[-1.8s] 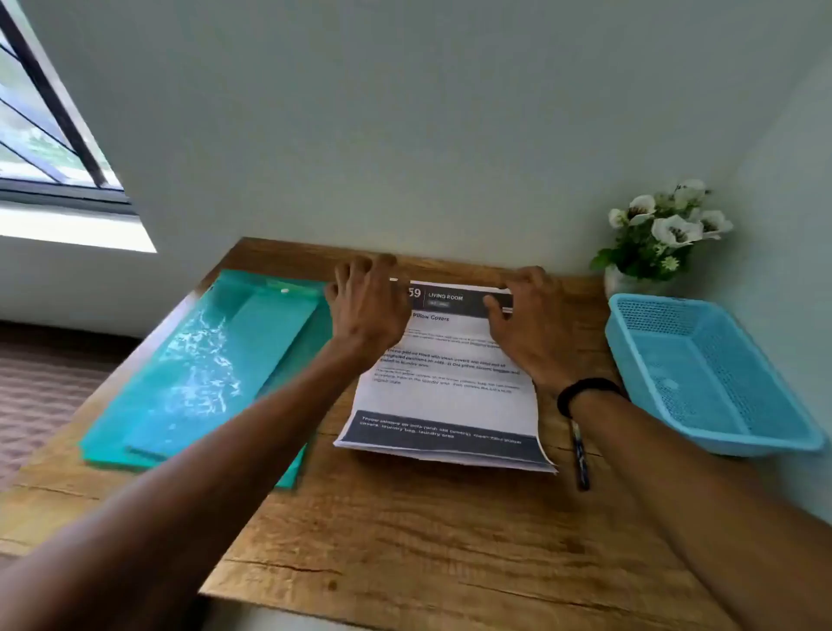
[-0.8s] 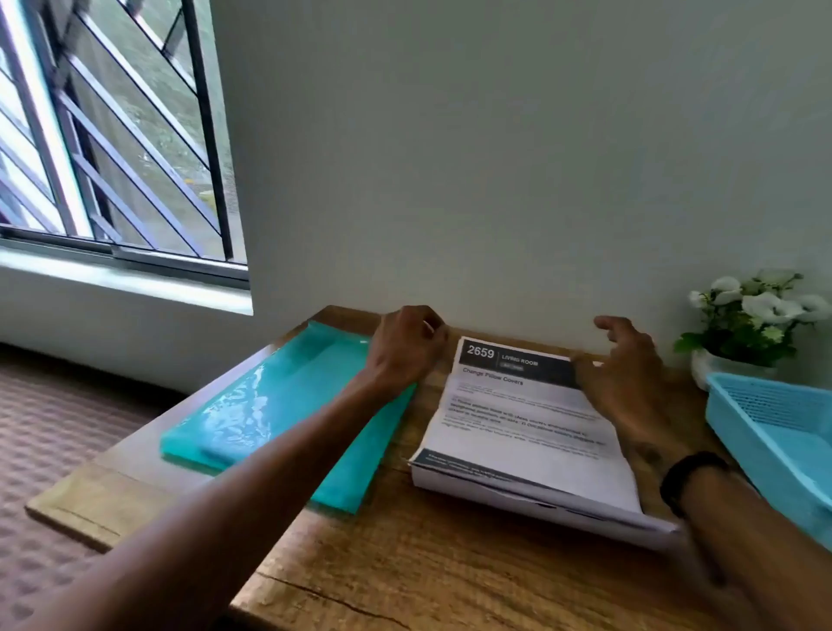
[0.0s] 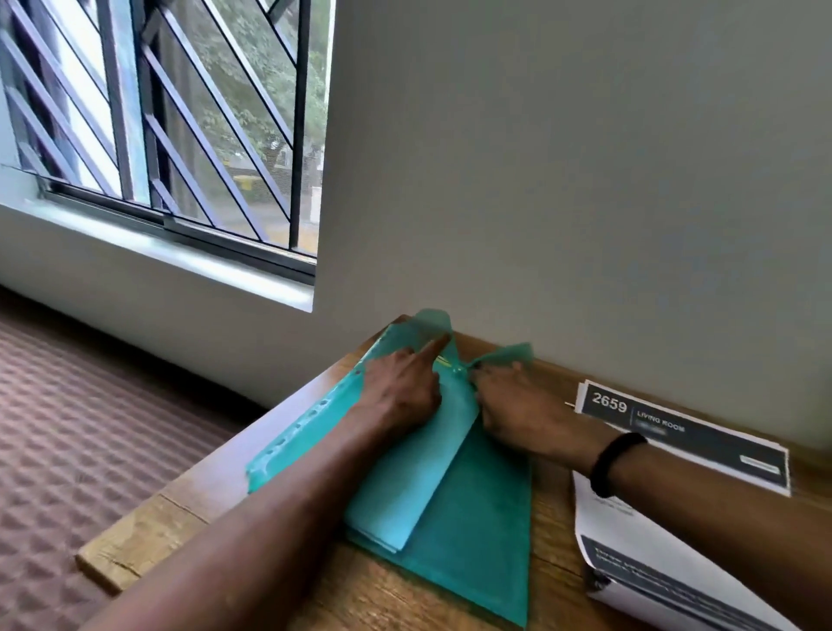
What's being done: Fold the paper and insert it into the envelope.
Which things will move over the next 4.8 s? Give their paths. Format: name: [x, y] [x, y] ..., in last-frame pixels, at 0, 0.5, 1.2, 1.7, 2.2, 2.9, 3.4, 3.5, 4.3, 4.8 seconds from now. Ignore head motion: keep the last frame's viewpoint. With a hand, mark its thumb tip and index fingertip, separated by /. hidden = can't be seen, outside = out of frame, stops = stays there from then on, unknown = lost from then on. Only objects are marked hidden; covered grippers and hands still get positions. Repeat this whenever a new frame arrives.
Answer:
printed paper sheet: [676, 533] [676, 533] [676, 533] [676, 533] [676, 533] [676, 533] [676, 533] [676, 533] [675, 505] [702, 482]
stack of white envelopes: [416, 468] [420, 456] [421, 435] [448, 384] [448, 409] [456, 397] [447, 366] stops
teal plastic folder: [416, 475] [416, 466] [410, 453] [415, 456] [406, 499] [389, 505] [379, 502] stops
left hand: [437, 368]/[450, 324] [437, 369]/[432, 305] [451, 354]/[415, 321] [465, 387]/[430, 343] [473, 478]/[464, 409] [443, 535]/[462, 441] [526, 409]/[495, 394] [560, 393]/[535, 398] [624, 437]/[605, 418] [622, 395]/[608, 386]
right hand: [483, 406]/[471, 394] [478, 370]/[476, 368] [476, 358]/[465, 354] [493, 309]/[478, 305] [474, 364]/[465, 347] [494, 354]/[489, 339] [629, 376]/[640, 345] [708, 419]/[726, 395] [759, 533]/[766, 489] [810, 511]/outside

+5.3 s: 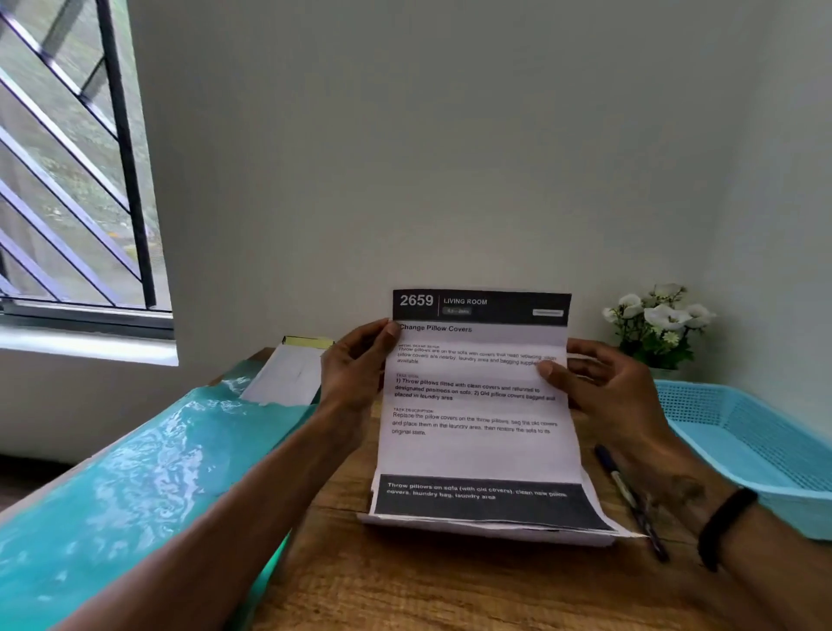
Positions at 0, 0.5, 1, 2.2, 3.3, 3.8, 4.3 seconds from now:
printed paper sheet: [478, 406] [489, 420] [494, 448] [498, 396] [495, 370] [490, 383] [490, 381]
left hand: [397, 332]/[397, 329] [426, 363]/[425, 341] [398, 348]/[434, 363] [415, 371]/[421, 362] [416, 377]/[423, 362] [409, 357]/[413, 360] [443, 385]/[432, 363]
right hand: [543, 367]/[559, 345] [553, 380]/[560, 347] [590, 354]/[558, 361] [561, 389]/[555, 371] [561, 392]/[558, 367] [581, 375]/[560, 383] [542, 396]/[551, 364]

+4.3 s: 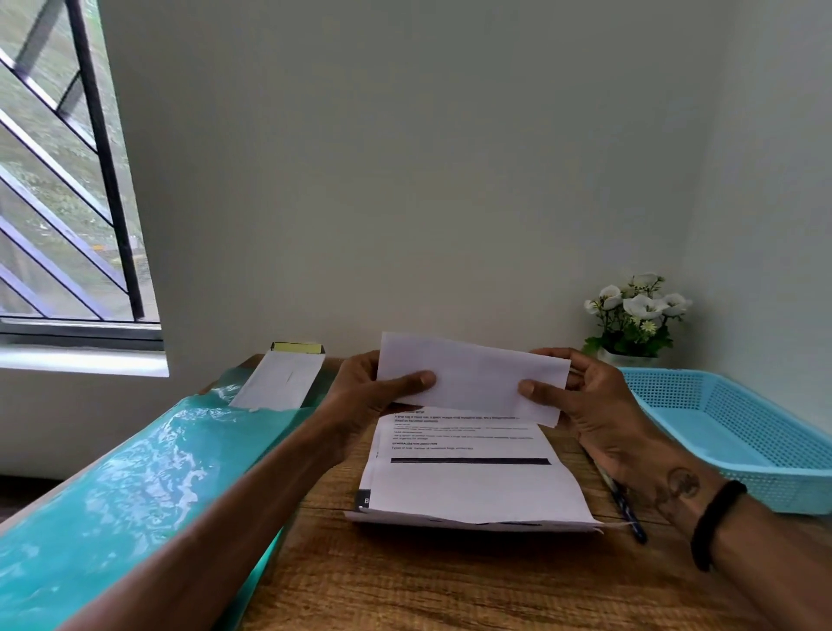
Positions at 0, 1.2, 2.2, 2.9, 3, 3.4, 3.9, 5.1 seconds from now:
printed paper sheet: [473, 377] [457, 428] [456, 427] [499, 336] [489, 352] [489, 364] [484, 395] [471, 396]
white envelope with yellow flap: hidden [281, 372] [307, 282] [272, 367] [281, 379] [296, 389] [302, 382] [330, 394]
left hand: [427, 382]/[417, 362] [302, 379]/[250, 362] [267, 257]/[262, 247] [347, 309]/[342, 338] [353, 312]/[346, 349] [359, 313]/[340, 355] [366, 318]/[351, 351] [405, 333]/[387, 364]
right hand: [524, 389]/[532, 358] [495, 435]/[500, 404] [496, 436]/[505, 405] [533, 369]/[533, 366] [530, 370]/[526, 368] [527, 375]/[531, 364] [506, 401]/[505, 384] [499, 400]/[505, 386]

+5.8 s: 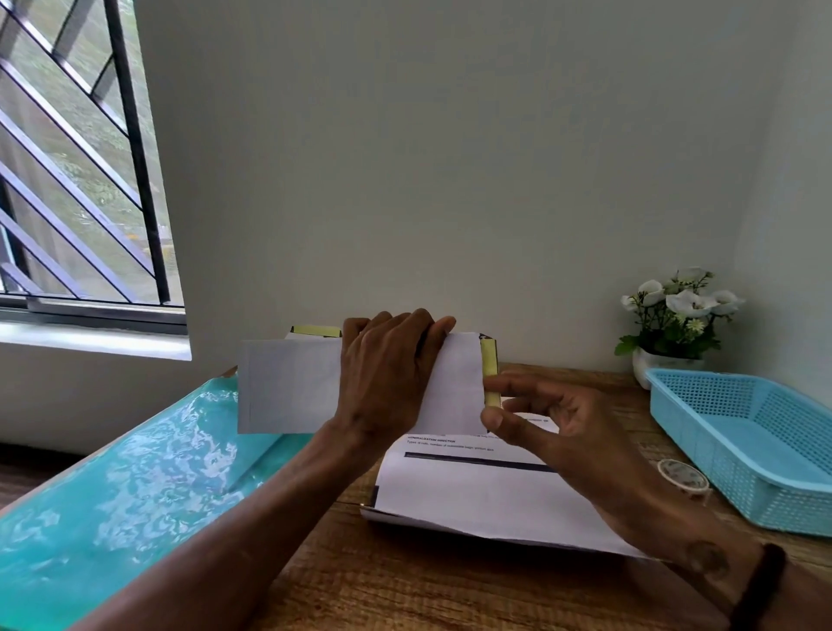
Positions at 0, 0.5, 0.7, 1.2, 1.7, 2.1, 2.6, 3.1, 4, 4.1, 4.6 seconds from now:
white envelope with yellow flap: [364, 384] [383, 389] [377, 385] [392, 381] [454, 382] [545, 461] [545, 558] [608, 527] [504, 542] [516, 545] [502, 505]
left hand: [440, 319]/[422, 351] [453, 320]/[434, 353] [442, 313]/[426, 346] [472, 310]/[447, 343] [531, 301]/[489, 324] [505, 385]/[510, 373] [508, 395]/[500, 401] [505, 347]/[508, 399] [494, 389]/[490, 400] [492, 387]/[487, 397] [454, 370]/[447, 373]
right hand: [489, 412]/[487, 379] [492, 417]/[482, 385] [503, 400]/[498, 369] [487, 419]/[481, 380] [550, 366]/[542, 347] [548, 399]/[539, 386] [546, 373]/[529, 406] [549, 352]/[517, 347] [531, 405]/[536, 395] [533, 401]/[538, 394] [526, 424]/[537, 404]

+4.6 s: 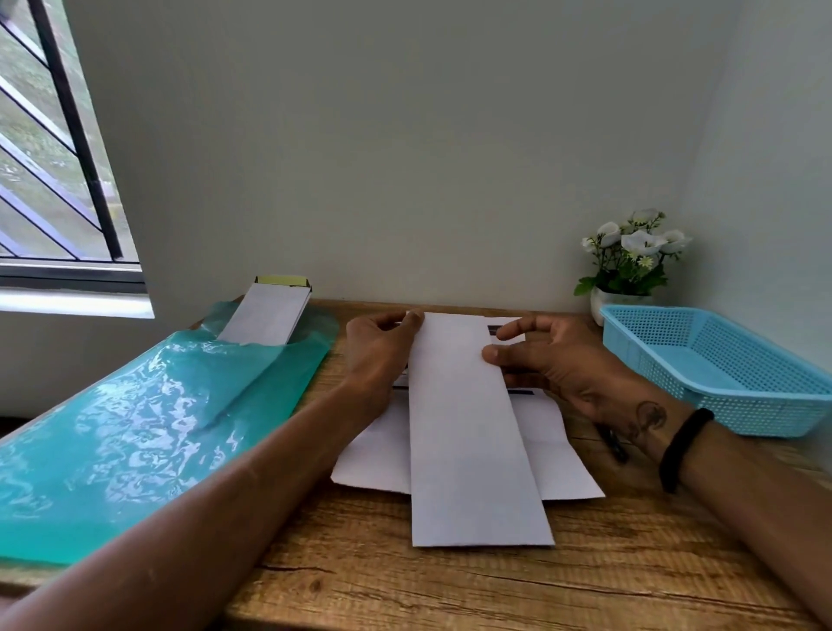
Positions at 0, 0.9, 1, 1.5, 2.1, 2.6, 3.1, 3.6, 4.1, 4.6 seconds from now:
white envelope with yellow flap: [465, 427] [472, 422] [472, 422] [472, 422] [472, 422] [472, 422] [472, 422] [480, 420] [483, 327] [447, 255]
small roll of stamps: hidden [630, 401] [626, 390] [512, 321] [495, 318] [443, 312] [377, 344] [356, 346] stops
small orange and white stamp: hidden hidden hidden hidden hidden [486, 327] [490, 327] [503, 318] [553, 270] [504, 299]
left hand: [421, 311]/[415, 314] [492, 349]/[479, 334] [495, 347]/[486, 327] [502, 340]/[501, 305] [487, 335]/[482, 307] [444, 321]/[437, 303] [372, 342]/[378, 316] [453, 360]/[415, 308] [477, 308]/[478, 314] [456, 332]/[458, 315]
right hand: [488, 356]/[499, 339] [623, 413]/[608, 372] [613, 401]/[606, 368] [510, 328]/[511, 277] [509, 316]/[512, 312] [498, 321]/[500, 322] [499, 347]/[502, 334] [507, 345]/[509, 326] [520, 309]/[560, 276] [512, 304]/[510, 305]

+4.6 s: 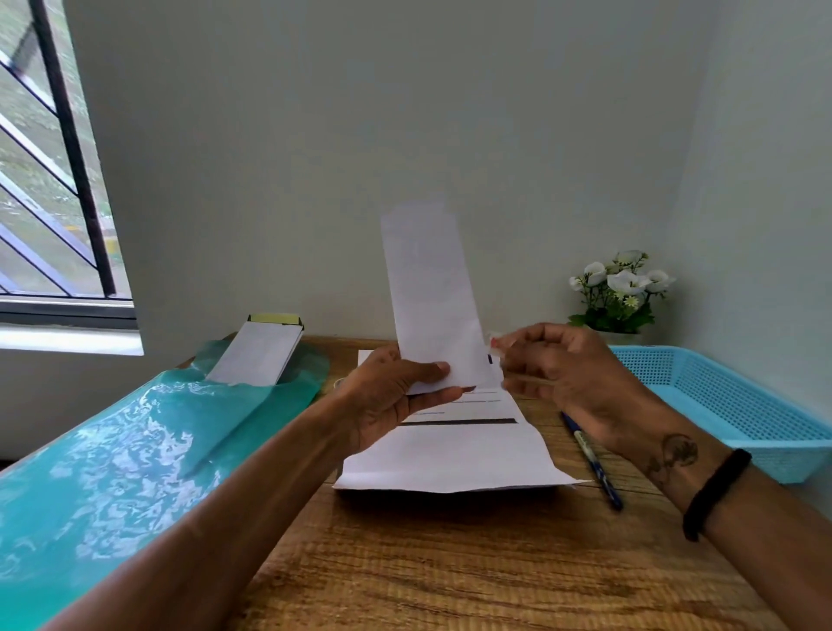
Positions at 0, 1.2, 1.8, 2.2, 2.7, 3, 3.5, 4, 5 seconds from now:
white envelope with yellow flap: [435, 299] [436, 297] [436, 298] [432, 292] [427, 268] [426, 278] [432, 283] [436, 310] [483, 287]
small orange and white stamp: [493, 341] [477, 382] [475, 382] [475, 380] [477, 367] [474, 368] [476, 376] [482, 387] [400, 382]
left hand: [445, 374]/[448, 356] [467, 384]/[455, 359] [464, 391]/[451, 363] [464, 386]/[453, 361] [464, 368]/[449, 352] [466, 380]/[449, 351] [467, 374]/[448, 353] [453, 362]/[438, 346] [449, 282]/[455, 280]
right hand: [501, 346]/[499, 347] [485, 378]/[490, 375] [484, 378]/[486, 375] [481, 376]/[486, 371] [491, 360]/[517, 339] [485, 380]/[509, 349] [486, 379]/[506, 356] [494, 383]/[507, 358] [538, 207]/[533, 197]

